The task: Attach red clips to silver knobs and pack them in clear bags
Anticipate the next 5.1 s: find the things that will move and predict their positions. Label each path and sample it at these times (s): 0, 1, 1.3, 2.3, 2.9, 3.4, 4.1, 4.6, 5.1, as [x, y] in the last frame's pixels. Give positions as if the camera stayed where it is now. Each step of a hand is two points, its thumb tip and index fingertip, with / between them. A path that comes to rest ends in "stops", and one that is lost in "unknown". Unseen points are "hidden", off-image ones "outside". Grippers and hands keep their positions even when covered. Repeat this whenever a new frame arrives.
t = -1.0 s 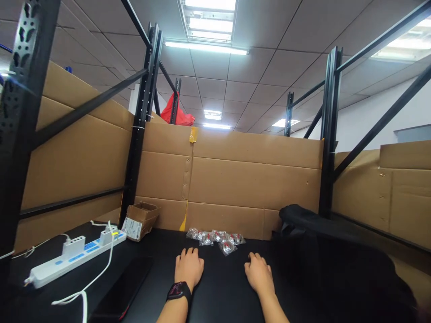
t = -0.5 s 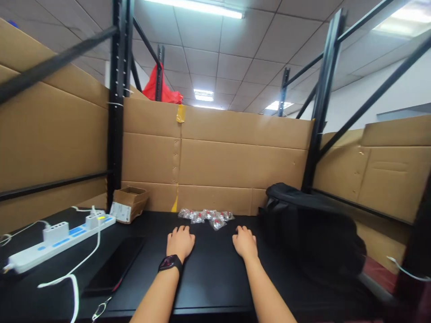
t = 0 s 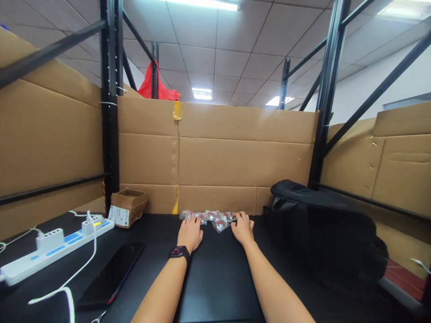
clear plastic bag: [220, 224] [217, 229] [219, 228] [224, 215] [186, 209] [162, 218] stops
silver knob with red clip: hidden hidden hidden [222, 235] [222, 235] [222, 230] [220, 225] [219, 227] [207, 243]
left hand: [199, 229]/[201, 223] [208, 237]/[215, 226] [213, 232]/[216, 223] [216, 224]/[212, 212] [181, 215]/[184, 212] [194, 221]/[195, 217] [217, 230]/[214, 219] [213, 238]/[217, 231] [188, 227]/[192, 220]
right hand: [236, 224]/[233, 219] [224, 236]/[220, 229] [219, 225]/[222, 227] [234, 208]/[233, 210] [228, 226]/[224, 223] [218, 238]/[217, 225] [213, 236]/[215, 225] [219, 228]/[220, 221] [230, 231]/[227, 229]

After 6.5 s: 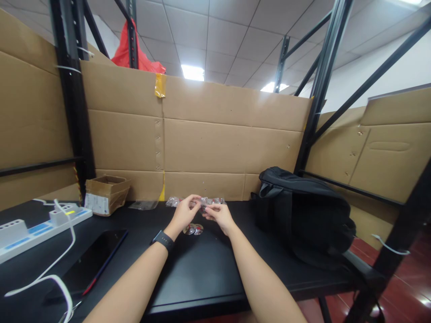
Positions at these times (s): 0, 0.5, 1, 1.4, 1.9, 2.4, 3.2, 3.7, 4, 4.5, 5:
clear plastic bag: [203, 204] [201, 204] [201, 205] [204, 209] [169, 190] [135, 202] stops
clear plastic bag: hidden hidden hidden hidden hidden [179, 202] [183, 200] [202, 207] [200, 206] [202, 210] [205, 202]
left hand: [201, 205]/[202, 200] [201, 206]/[195, 200] [199, 208]/[196, 200] [201, 213]/[206, 203] [167, 193]/[160, 188] [171, 206]/[172, 196] [180, 202]/[185, 195] [203, 202]/[202, 196] [195, 200]/[196, 195] [194, 209]/[199, 202] [203, 203]/[205, 199]
right hand: [205, 209]/[204, 208] [205, 210]/[206, 210] [205, 209]/[208, 210] [209, 205]/[207, 205] [212, 204]/[212, 199] [210, 212]/[208, 207] [206, 215]/[205, 206] [200, 219]/[203, 198] [204, 210]/[203, 201] [210, 202]/[210, 198] [213, 196]/[213, 195]

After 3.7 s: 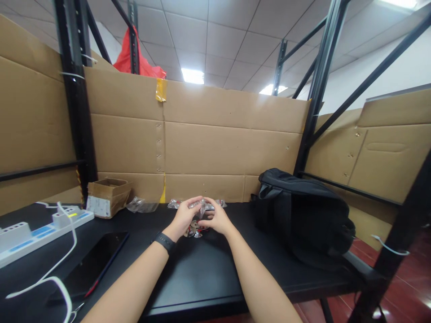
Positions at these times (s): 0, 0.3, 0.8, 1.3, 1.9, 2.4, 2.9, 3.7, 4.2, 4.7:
clear plastic bag: [202, 209] [201, 208] [202, 212] [205, 204] [158, 189] [136, 202] stops
clear plastic bag: [174, 204] [174, 204] [174, 204] [174, 204] [174, 204] [177, 205] [185, 206] [202, 209] [202, 199] [200, 214]
left hand: [203, 204]/[203, 198] [195, 202]/[197, 197] [195, 211]/[200, 204] [203, 205]/[205, 201] [156, 194]/[157, 192] [182, 212]/[186, 206] unknown
right hand: [200, 220]/[204, 200] [204, 212]/[204, 202] [210, 204]/[210, 199] [213, 198]/[214, 197] [209, 210]/[207, 202] [201, 222]/[200, 216] [203, 220]/[201, 214] [209, 205]/[206, 204] [213, 200]/[212, 204] [203, 212]/[203, 206]

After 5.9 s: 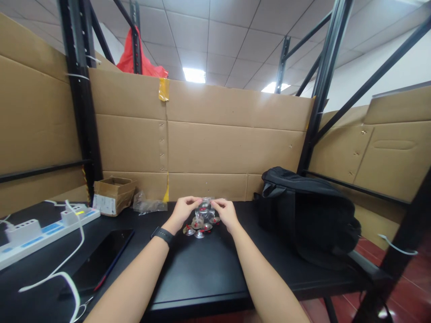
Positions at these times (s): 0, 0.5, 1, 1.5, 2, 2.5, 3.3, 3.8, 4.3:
clear plastic bag: [205, 210] [207, 207] [180, 195] [140, 198] [142, 203] [142, 203] hidden hidden hidden
clear plastic bag: hidden hidden hidden [215, 203] [211, 204] [209, 203] [205, 201] [202, 204] [202, 207]
left hand: [203, 202]/[203, 202] [202, 201]/[201, 198] [185, 199]/[183, 194] [154, 199]/[135, 198] [183, 211]/[188, 205] [188, 215]/[192, 207] [203, 200]/[204, 197] [199, 199]/[200, 198] [199, 202]/[199, 198]
right hand: [211, 203]/[209, 204] [214, 200]/[212, 199] [202, 220]/[204, 208] [208, 210]/[207, 207] [209, 209]/[205, 203] unknown

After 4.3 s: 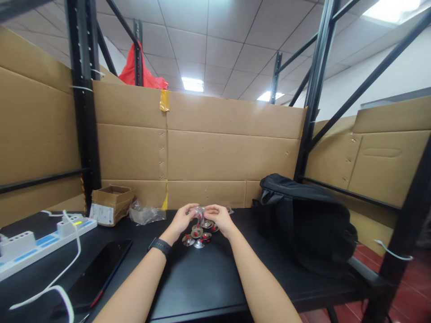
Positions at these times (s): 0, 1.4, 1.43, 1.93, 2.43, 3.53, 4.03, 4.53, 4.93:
clear plastic bag: [201, 214] [202, 213] [203, 213] [148, 206] [133, 212] [154, 222] [154, 222] [154, 222] hidden
clear plastic bag: hidden hidden hidden [216, 207] [218, 208] [207, 213] [207, 215] [207, 213] [166, 196]
left hand: [198, 210]/[198, 206] [205, 223]/[207, 215] [205, 221]/[207, 215] [156, 207]/[149, 204] [158, 204]/[139, 202] [207, 217]/[207, 207] [204, 212]/[202, 210] [204, 211]/[204, 210] [166, 199]/[169, 193]
right hand: [203, 217]/[205, 209] [209, 205]/[205, 202] [210, 204]/[206, 201] [217, 209]/[215, 203] [223, 213]/[218, 208] [209, 205]/[212, 202] [209, 209]/[208, 210] [209, 203]/[207, 203] [208, 212]/[206, 205]

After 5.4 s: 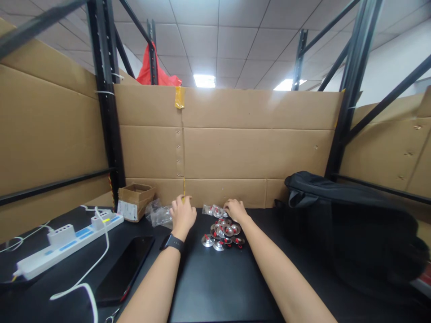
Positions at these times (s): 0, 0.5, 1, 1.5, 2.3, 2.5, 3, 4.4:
clear plastic bag: [222, 212] [219, 213] [229, 219] [230, 225] [164, 211] stops
clear plastic bag: [214, 211] hidden hidden hidden [224, 213] [225, 211] [218, 213] [227, 223]
left hand: [191, 208]/[192, 199] [218, 214]/[219, 206] [219, 208]/[221, 210] [221, 210]/[221, 209] [182, 216]/[178, 212] [185, 210]/[182, 201] [218, 216]/[222, 207] [221, 208]/[221, 209]
right hand: [226, 210]/[224, 211] [220, 205]/[216, 206] [224, 221]/[220, 211] [224, 215]/[221, 214] [226, 217]/[223, 212] [228, 215]/[225, 208] [219, 209]/[218, 206] [227, 218]/[225, 214]

